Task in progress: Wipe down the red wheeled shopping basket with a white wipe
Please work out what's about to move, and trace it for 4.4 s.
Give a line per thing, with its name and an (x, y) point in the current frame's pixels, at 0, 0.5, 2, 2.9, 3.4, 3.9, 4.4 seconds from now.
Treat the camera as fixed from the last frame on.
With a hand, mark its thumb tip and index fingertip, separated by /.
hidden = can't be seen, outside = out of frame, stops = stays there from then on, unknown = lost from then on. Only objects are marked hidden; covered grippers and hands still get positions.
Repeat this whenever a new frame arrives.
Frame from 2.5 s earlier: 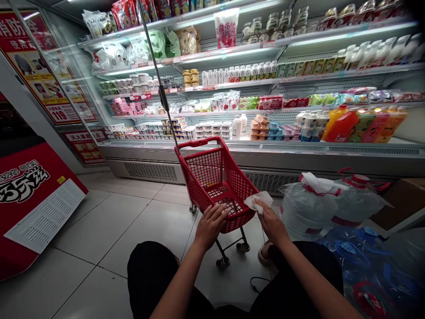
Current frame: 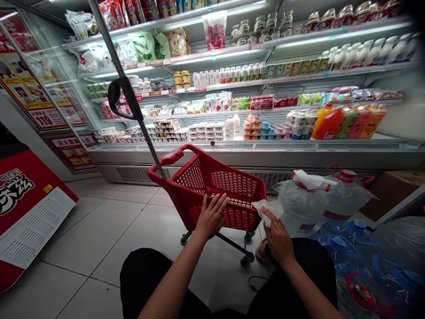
white wipe: (268, 210) (237, 200) (250, 198) (247, 194) (236, 202) (248, 196) (230, 198)
right hand: (265, 225)/(262, 209) (234, 214)/(229, 199) (251, 208)/(247, 194) (234, 209)/(227, 197) (234, 215)/(220, 208) (243, 207)/(235, 192) (222, 209)/(217, 194)

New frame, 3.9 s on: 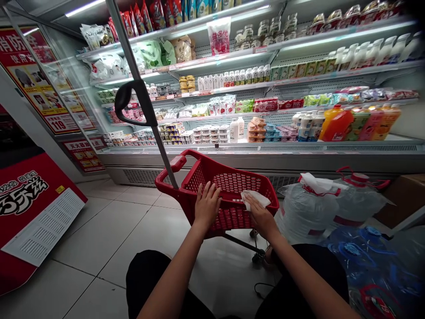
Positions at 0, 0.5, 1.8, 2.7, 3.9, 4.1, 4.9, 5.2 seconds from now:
red wheeled shopping basket: (217, 194) (218, 194) (218, 194) (219, 195) (209, 194) (208, 192) (202, 193) (203, 192)
white wipe: (254, 199) (235, 201) (226, 200) (232, 203) (260, 213) (251, 215) (253, 206) (242, 218)
left hand: (221, 197)/(223, 191) (213, 205)/(220, 192) (211, 209)/(215, 189) (213, 211)/(216, 190) (210, 216)/(216, 202) (212, 216)/(214, 199) (219, 226)/(225, 210) (220, 222)/(221, 209)
right hand: (249, 210)/(241, 195) (228, 212)/(223, 197) (221, 210)/(215, 197) (228, 213)/(220, 199) (257, 223)/(249, 210) (248, 226)/(240, 211) (251, 215)/(244, 205) (243, 232)/(234, 218)

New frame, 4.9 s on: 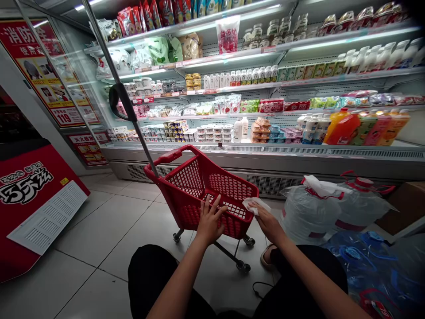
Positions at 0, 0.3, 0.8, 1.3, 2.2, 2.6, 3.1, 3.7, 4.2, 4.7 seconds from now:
red wheeled shopping basket: (205, 191) (206, 189) (203, 190) (203, 189) (208, 189) (210, 187) (214, 188) stops
white wipe: (255, 206) (245, 217) (251, 207) (250, 208) (251, 207) (230, 219) (249, 210) (245, 215) (241, 220) (242, 208)
left hand: (221, 223)/(227, 208) (222, 220)/(224, 207) (231, 219)/(227, 209) (226, 217)/(222, 199) (215, 218)/(208, 200) (215, 221)/(215, 206) (218, 227)/(220, 210) (216, 230)/(219, 212) (212, 229)/(217, 213) (211, 231)/(218, 214)
right hand: (253, 214)/(246, 204) (245, 230)/(237, 216) (252, 217)/(243, 207) (249, 218)/(242, 208) (250, 218)/(243, 206) (232, 233)/(220, 219) (250, 223)/(240, 211) (250, 222)/(243, 219) (249, 228)/(240, 220) (251, 210)/(245, 205)

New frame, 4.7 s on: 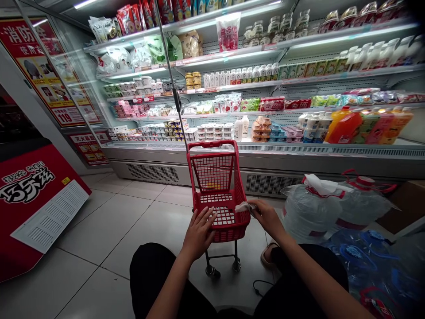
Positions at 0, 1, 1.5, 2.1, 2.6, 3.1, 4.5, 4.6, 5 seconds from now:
white wipe: (244, 207) (227, 219) (237, 219) (241, 220) (234, 216) (233, 217) (228, 211) (229, 205) (224, 217)
left hand: (213, 229)/(219, 213) (211, 230)/(218, 215) (216, 229)/(222, 211) (222, 228)/(225, 208) (220, 228)/(225, 208) (219, 228)/(224, 209) (218, 230)/(221, 217) (217, 232)/(222, 220) (212, 232)/(216, 228)
right hand: (253, 209)/(247, 204) (239, 224)/(232, 222) (240, 225)/(234, 221) (246, 223)/(240, 218) (249, 227)/(234, 217) (250, 231)/(234, 220) (239, 215)/(225, 211) (239, 207)/(226, 204) (233, 222)/(219, 220)

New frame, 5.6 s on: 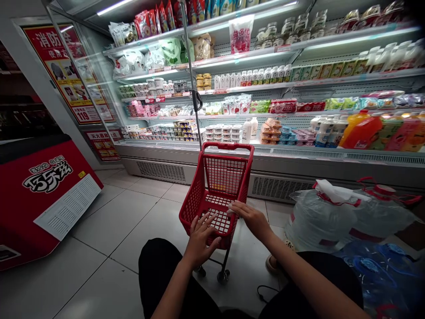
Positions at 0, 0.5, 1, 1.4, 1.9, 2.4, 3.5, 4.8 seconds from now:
red wheeled shopping basket: (217, 193) (216, 192) (217, 193) (223, 192) (233, 190) (241, 192) stops
white wipe: (232, 208) (234, 209) (235, 202) (233, 205) (236, 205) (243, 209) (261, 194) (231, 210)
left hand: (220, 237)/(219, 233) (235, 231)/(234, 217) (227, 235)/(230, 220) (219, 230)/(223, 217) (212, 215)/(220, 207) (224, 226)/(238, 208) (221, 222)/(228, 208) (217, 220)/(220, 205)
right hand: (243, 213)/(230, 207) (242, 212)/(231, 208) (240, 207)/(231, 200) (235, 206)/(231, 203) (243, 209)/(234, 202) (261, 201)/(242, 198) (272, 206)/(260, 193) (243, 218)/(228, 208)

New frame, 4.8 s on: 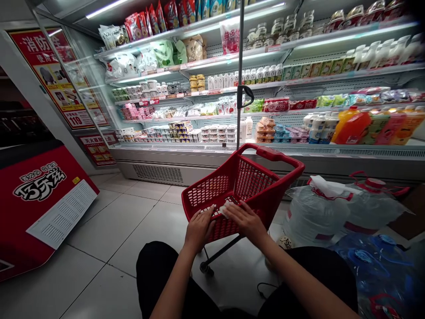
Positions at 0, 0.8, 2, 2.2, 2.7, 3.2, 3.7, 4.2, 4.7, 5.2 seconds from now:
white wipe: (226, 210) (220, 213) (218, 217) (219, 219) (246, 204) (233, 212) (263, 195) (260, 189) (222, 212) (253, 192)
left hand: (213, 221)/(215, 206) (213, 221)/(211, 203) (216, 226)/(210, 202) (215, 227)/(211, 202) (212, 226)/(212, 203) (214, 226)/(217, 209) (211, 227)/(217, 208) (212, 230)/(217, 214) (213, 231)/(217, 216) (214, 233)/(217, 209)
right hand: (239, 218)/(224, 208) (235, 221)/(219, 212) (217, 223)/(213, 213) (217, 219)/(215, 217) (243, 202)/(243, 203) (232, 210)/(233, 212) (266, 193)/(257, 193) (267, 196)/(256, 188) (228, 217)/(216, 211) (256, 200)/(246, 191)

